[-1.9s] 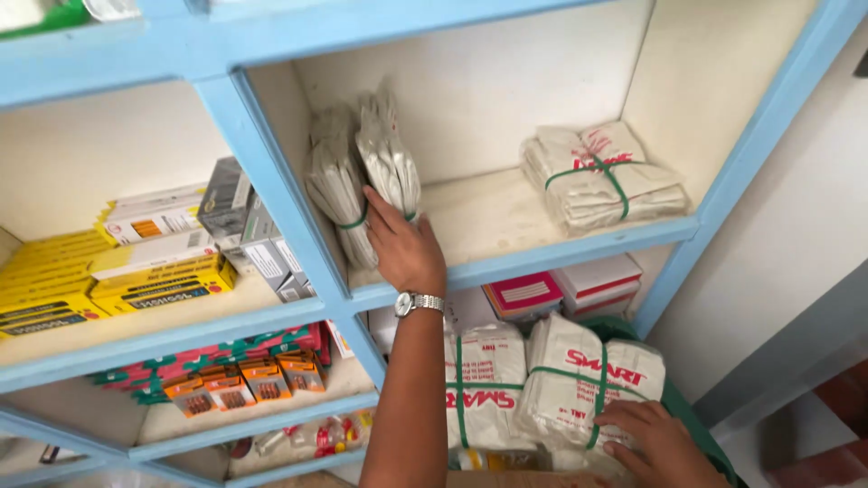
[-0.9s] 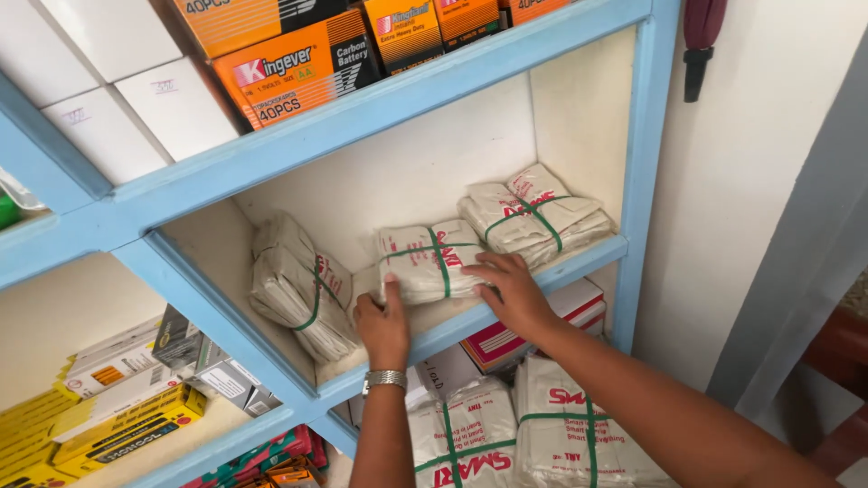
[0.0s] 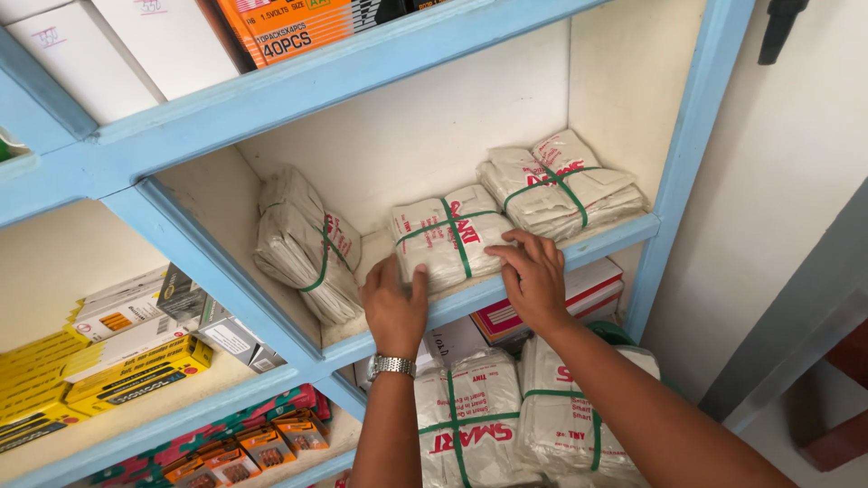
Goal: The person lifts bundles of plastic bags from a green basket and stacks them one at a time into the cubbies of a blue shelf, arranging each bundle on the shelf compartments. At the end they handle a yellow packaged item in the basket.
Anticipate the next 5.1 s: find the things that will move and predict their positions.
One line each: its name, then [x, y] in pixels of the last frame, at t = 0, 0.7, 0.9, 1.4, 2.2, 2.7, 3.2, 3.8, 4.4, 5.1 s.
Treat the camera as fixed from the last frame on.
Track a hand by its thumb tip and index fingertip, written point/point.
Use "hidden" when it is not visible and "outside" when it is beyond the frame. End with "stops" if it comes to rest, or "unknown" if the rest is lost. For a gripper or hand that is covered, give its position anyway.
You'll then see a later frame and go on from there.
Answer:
white plastic bag bundle with green strap: [452, 239] [445, 251] [445, 257] [447, 280] [449, 237] [446, 233] [442, 228] [452, 256] stops
white plastic bag bundle with green strap: [306, 247] [306, 247] [306, 247] [306, 247] [306, 247] [306, 247] [306, 247] [320, 225] [320, 206] [426, 213]
left hand: [424, 268]/[390, 253] [404, 256]/[394, 259] [395, 256]/[392, 257] [401, 328]/[375, 311] [406, 286]/[385, 260] [404, 285]/[396, 268] [385, 291]/[370, 259] [364, 258]/[299, 246] [336, 247]/[272, 230] [370, 217]/[360, 213]
right hand: [505, 263]/[489, 250] [493, 281]/[491, 240] [491, 297]/[497, 239] [456, 328]/[449, 297] [498, 297]/[489, 260] [484, 287]/[485, 249] [478, 273]/[479, 249] [458, 255]/[458, 221] [462, 247]/[467, 210] [477, 224]/[500, 190]

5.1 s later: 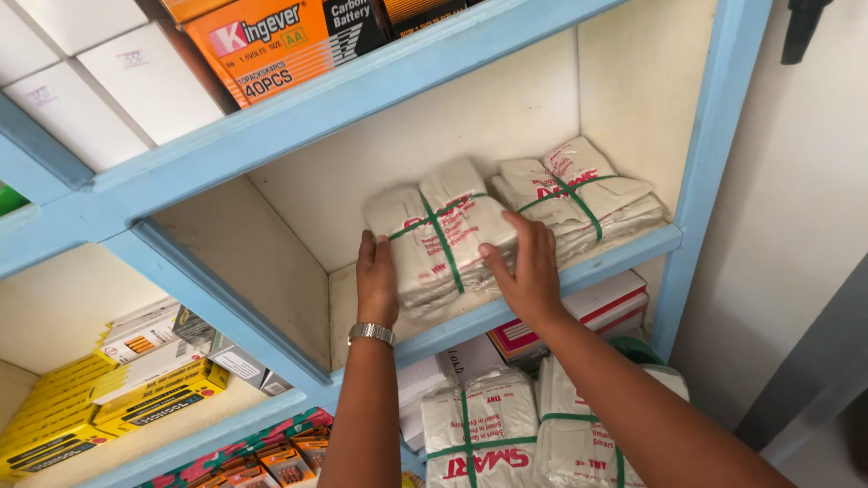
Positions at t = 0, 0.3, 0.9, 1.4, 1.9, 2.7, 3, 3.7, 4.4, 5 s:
white plastic bag bundle with green strap: [437, 233] [443, 234] [432, 231] [430, 236] [431, 231] [457, 238] stops
white plastic bag bundle with green strap: [606, 430] [606, 430] [606, 430] [606, 430] [606, 430] [606, 430] [599, 400] [610, 428] [629, 435] [634, 409]
left hand: [380, 240]/[372, 234] [417, 264]/[385, 235] [429, 267]/[403, 248] [446, 284]/[366, 245] [453, 289]/[430, 240] [555, 444]/[512, 408] [567, 448]/[522, 407] [566, 469]/[532, 444] [577, 477]/[553, 446] [575, 469]/[547, 420]
right hand: [484, 248]/[507, 213] [481, 249]/[497, 213] [464, 263]/[462, 228] [463, 276]/[464, 221] [462, 271]/[459, 228] [656, 419]/[686, 363] [656, 443]/[667, 410] [676, 470]/[685, 443] [706, 467]/[703, 461] [718, 457]/[714, 435]

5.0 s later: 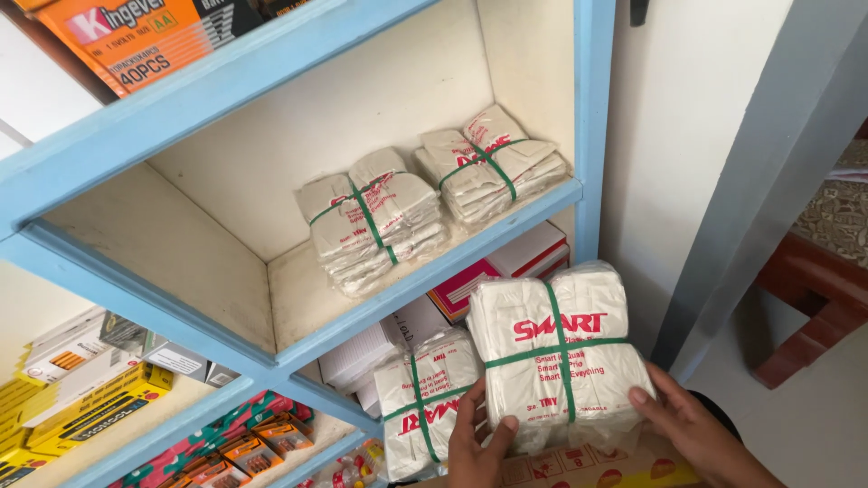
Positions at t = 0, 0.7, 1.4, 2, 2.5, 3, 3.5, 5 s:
white plastic bag bundle with green strap: [559, 355] [531, 208] [521, 167] [499, 152] [478, 144] [476, 138] [466, 164] [466, 164]
white plastic bag bundle with green strap: [425, 405] [425, 405] [425, 405] [425, 405] [425, 405] [425, 405] [425, 405] [418, 379]
left hand: [512, 418]/[486, 380] [481, 279]/[455, 249] [479, 253]/[489, 241] [504, 259]/[485, 212] [512, 256]/[470, 198] [513, 246]/[486, 230] [511, 234]/[476, 206] [419, 402]/[395, 386]
right hand: [632, 384]/[630, 367] [599, 235]/[595, 204] [573, 222]/[574, 193] [527, 218]/[547, 169] [517, 200]/[532, 157] [523, 197]/[530, 193] [522, 192]/[524, 196] [526, 385]/[522, 340]

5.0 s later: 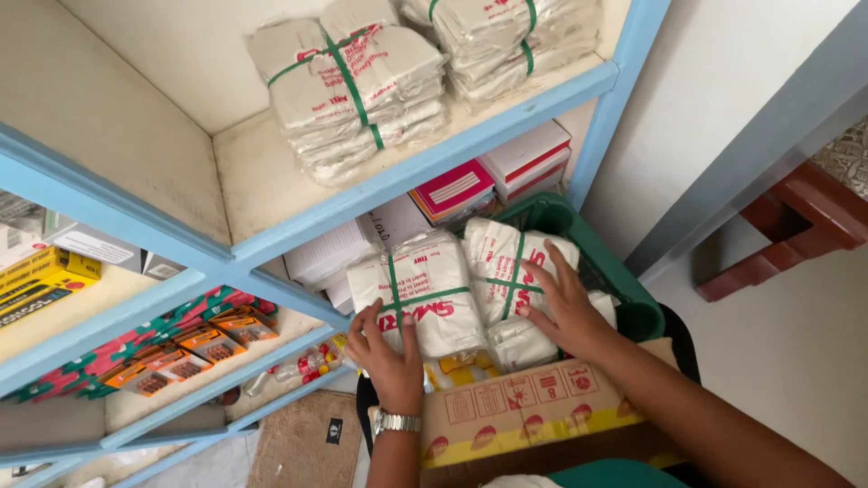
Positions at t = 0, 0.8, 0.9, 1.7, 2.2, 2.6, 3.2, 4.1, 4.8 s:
white plastic bag bundle with green strap: [532, 339] [551, 337] [551, 338] [557, 338] [526, 264] [477, 268] [485, 273] [510, 295] [442, 167]
white plastic bag bundle with green strap: [414, 298] [419, 315] stops
left hand: [407, 319]/[381, 301] [515, 381]/[499, 302] [515, 384]/[502, 304] [528, 372]/[530, 325] [472, 306]/[455, 269] [443, 291]/[425, 277] [473, 314]/[434, 282] [466, 337]/[449, 302] [387, 280]/[354, 218]
right hand: [525, 307]/[527, 260] [581, 352]/[578, 281] [582, 352]/[580, 279] [582, 365]/[572, 307] [589, 312]/[621, 248] [561, 328]/[551, 289] [540, 310]/[533, 283] [583, 303]/[574, 294] [568, 206]/[553, 169]

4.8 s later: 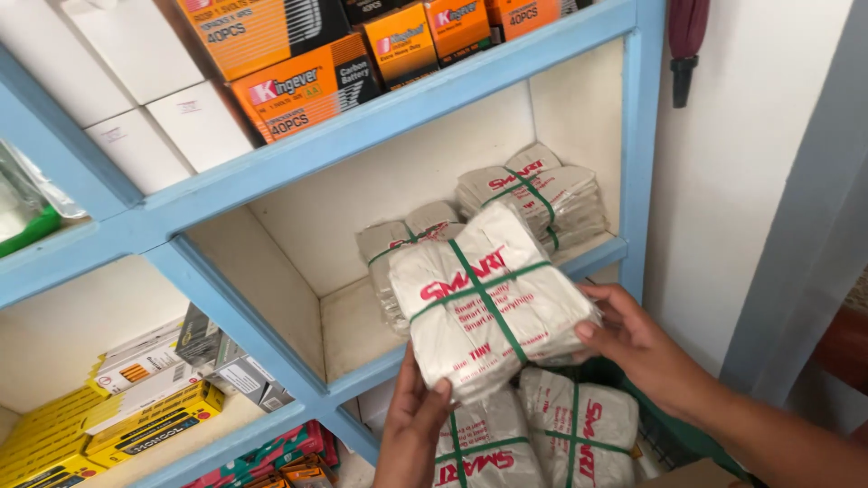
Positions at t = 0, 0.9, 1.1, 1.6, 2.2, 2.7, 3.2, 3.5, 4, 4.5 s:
white plastic bag bundle with green strap: [486, 298] [398, 245] [397, 239] [399, 230] [413, 232] [425, 250] stops
white plastic bag bundle with green strap: [481, 445] [481, 445] [481, 445] [481, 445] [481, 445] [481, 445] [463, 420] [460, 418] [466, 417] [488, 401]
left hand: [446, 384]/[421, 338] [407, 303]/[388, 274] [400, 291]/[381, 263] [399, 279]/[373, 250] [401, 272]/[358, 250] [403, 325]/[361, 307] [426, 454]/[402, 446] [428, 446]/[406, 440] [414, 453]/[411, 439] [477, 442]/[445, 408]
right hand: [582, 325]/[569, 299] [494, 270]/[457, 258] [495, 264]/[445, 254] [461, 279]/[442, 242] [467, 297]/[457, 260] [513, 390]/[504, 345] [519, 446]/[510, 402] [514, 463]/[506, 413] [521, 440]/[514, 401] [554, 397]/[542, 383]

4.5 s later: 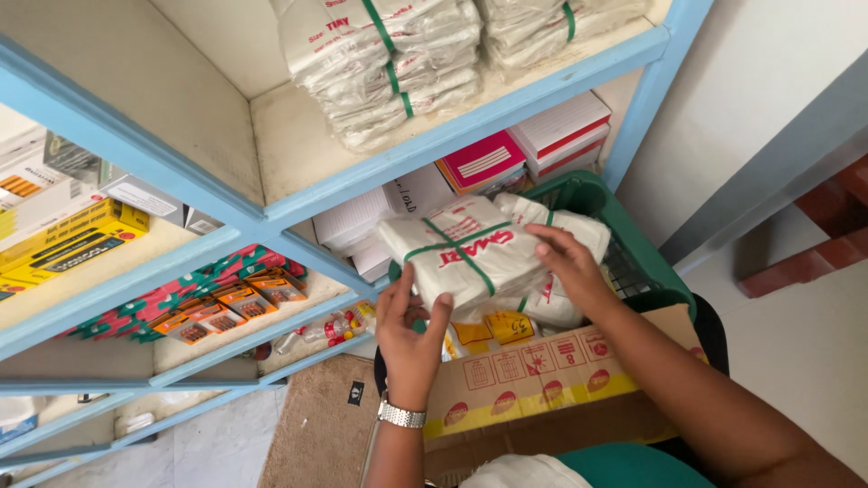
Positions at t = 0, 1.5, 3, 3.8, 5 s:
white plastic bag bundle with green strap: [461, 253] [564, 308] outside outside outside
left hand: [446, 299]/[411, 264] [499, 349]/[501, 323] [519, 76]/[524, 22] [552, 100]/[590, 19] [525, 174]/[554, 140]
right hand: [537, 250]/[524, 233] [642, 339]/[635, 323] [677, 50]/outside [642, 59]/outside [579, 176]/[578, 113]

